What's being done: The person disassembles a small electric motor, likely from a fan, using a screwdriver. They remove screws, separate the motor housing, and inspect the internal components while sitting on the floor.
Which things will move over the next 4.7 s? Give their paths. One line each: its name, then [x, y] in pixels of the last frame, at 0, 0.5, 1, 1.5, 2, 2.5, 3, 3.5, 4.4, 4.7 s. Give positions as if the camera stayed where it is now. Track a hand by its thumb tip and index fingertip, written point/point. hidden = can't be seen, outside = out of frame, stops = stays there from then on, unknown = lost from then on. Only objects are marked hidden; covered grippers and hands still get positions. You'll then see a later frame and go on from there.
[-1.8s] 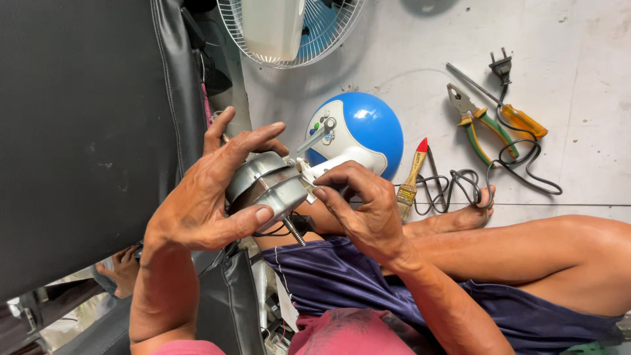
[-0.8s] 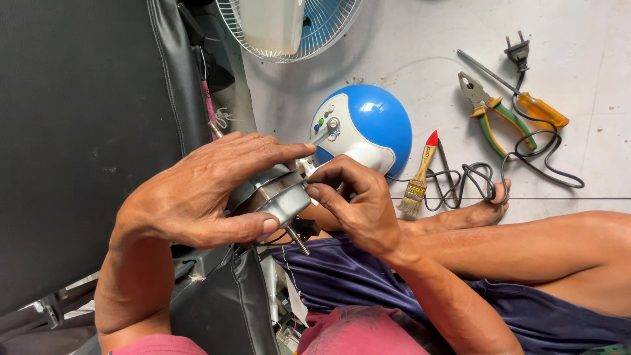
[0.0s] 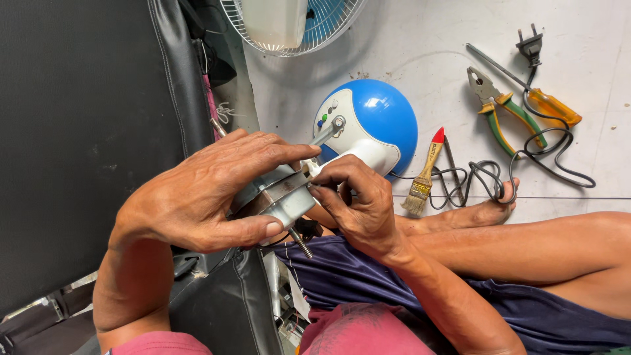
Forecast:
screwdriver with yellow handle: [527, 89] [527, 89] [527, 89] [527, 89] [527, 89] [511, 96] [456, 233] [370, 260] stops
left hand: [282, 227]/[315, 152] [286, 167]/[315, 127] [301, 148]/[317, 120] [304, 154]/[318, 135] [294, 135]/[296, 135] [291, 146]/[299, 149] [288, 155]/[291, 158] [296, 164]/[295, 168] [297, 165]/[303, 167] [297, 168]/[302, 170]
right hand: [313, 185]/[318, 184] [326, 167]/[314, 152] [310, 162]/[305, 157] [302, 156]/[306, 143] [547, 97]/[553, 79] [534, 102]/[541, 96] [453, 240]/[440, 214] [394, 286]/[385, 267] stops

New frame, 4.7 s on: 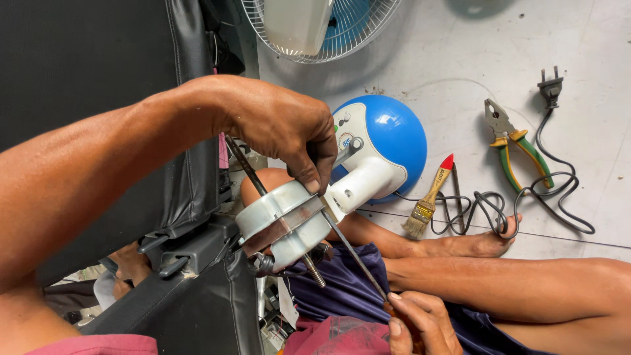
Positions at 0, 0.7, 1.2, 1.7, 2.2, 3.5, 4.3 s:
screwdriver with yellow handle: [380, 291] [382, 290] [384, 285] [387, 284] [394, 283] [401, 291] [385, 288]
left hand: [314, 193]/[319, 195] [309, 188]/[319, 195] [312, 188]/[330, 192] stops
right hand: [396, 318]/[390, 299] [397, 317]/[396, 299] [403, 317]/[400, 308] [403, 306]/[410, 303] [414, 313]/[424, 304] [425, 315]/[432, 306] [415, 329]/[411, 305]

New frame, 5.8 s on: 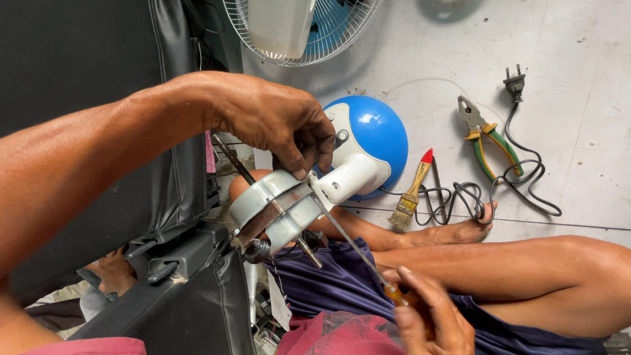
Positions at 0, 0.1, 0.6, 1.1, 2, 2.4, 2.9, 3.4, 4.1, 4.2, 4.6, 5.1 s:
silver fan motor on blue and white stand: [276, 209] [276, 210] [275, 210] [277, 210] [276, 210] [277, 210] [276, 211] [291, 218] [292, 220] [291, 220] [289, 224] [272, 246]
left hand: [302, 178]/[320, 175] [302, 178]/[321, 176] [304, 182]/[319, 177] [298, 173]/[317, 174] [300, 177]/[317, 175] [300, 177]/[317, 175] [305, 174]/[314, 175] [324, 264]/[315, 190] [309, 240]/[313, 184] [316, 239]/[318, 178] [321, 242]/[319, 186] [304, 240]/[316, 186]
right hand: [399, 301]/[401, 271] [389, 299]/[398, 280] [410, 301]/[406, 272] [384, 301]/[409, 280] [392, 298]/[390, 277] [396, 297]/[404, 278] [380, 301]/[392, 282] [397, 309]/[396, 286] [388, 303]/[394, 294] [401, 305]/[396, 282] [393, 297]/[390, 262] [382, 299]/[391, 272]

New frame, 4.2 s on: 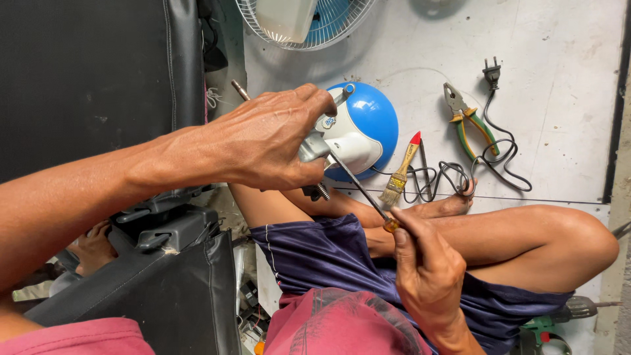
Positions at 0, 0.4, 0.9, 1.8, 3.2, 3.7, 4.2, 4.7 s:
silver fan motor on blue and white stand: [306, 148] [308, 144] [303, 154] [296, 158] [301, 153] [298, 159] [289, 145] [289, 145]
screwdriver with yellow handle: [379, 210] [377, 208] [379, 213] [359, 215] [370, 209] [373, 214] [458, 131] [429, 133]
left hand: [328, 166]/[330, 115] [333, 168]/[330, 123] [316, 167]/[327, 124] [309, 169]/[307, 146] [314, 167]/[313, 144] [312, 170]/[312, 145] [309, 167]/[310, 91] [300, 212]/[263, 189]
right hand: [400, 232]/[396, 212] [392, 229]/[389, 201] [381, 233]/[390, 210] [385, 234]/[370, 217] [384, 224]/[376, 206] [388, 222]/[380, 205] [460, 149]/[464, 130] [438, 153]/[436, 140]

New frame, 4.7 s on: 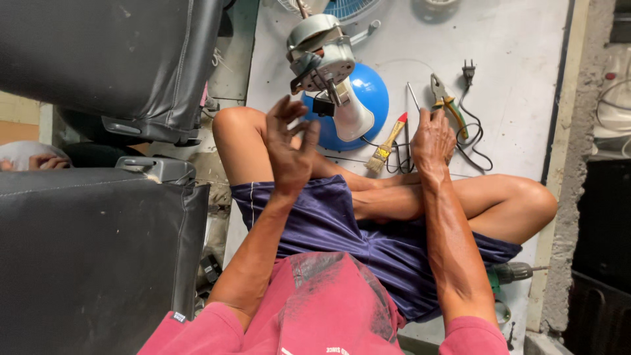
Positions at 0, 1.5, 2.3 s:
screwdriver with yellow handle: [418, 108] [412, 120] [412, 120]
dark oscillation gearbox: hidden outside [429, 81]
left hand: [318, 123]/[288, 97] [250, 110]/[237, 100] [302, 120]/[294, 98]
right hand: [423, 128]/[422, 116] outside [418, 95]/[461, 69]

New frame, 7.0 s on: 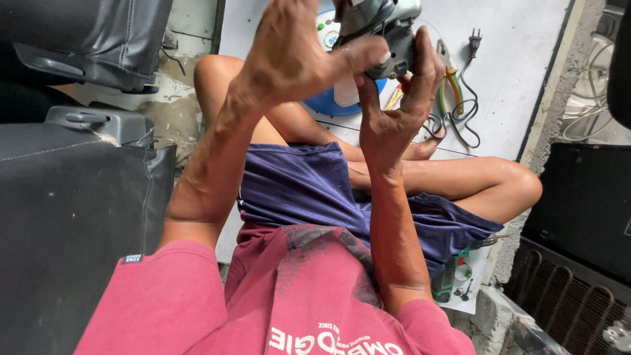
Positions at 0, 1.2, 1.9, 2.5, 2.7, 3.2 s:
silver fan motor on blue and white stand: [375, 15] outside outside stops
dark oscillation gearbox: [391, 53] [396, 40] [401, 38] stops
left hand: [388, 62]/outside [403, 76]/outside [396, 80]/outside stops
right hand: [365, 70]/[425, 34] [434, 58]/[423, 9] outside outside outside outside

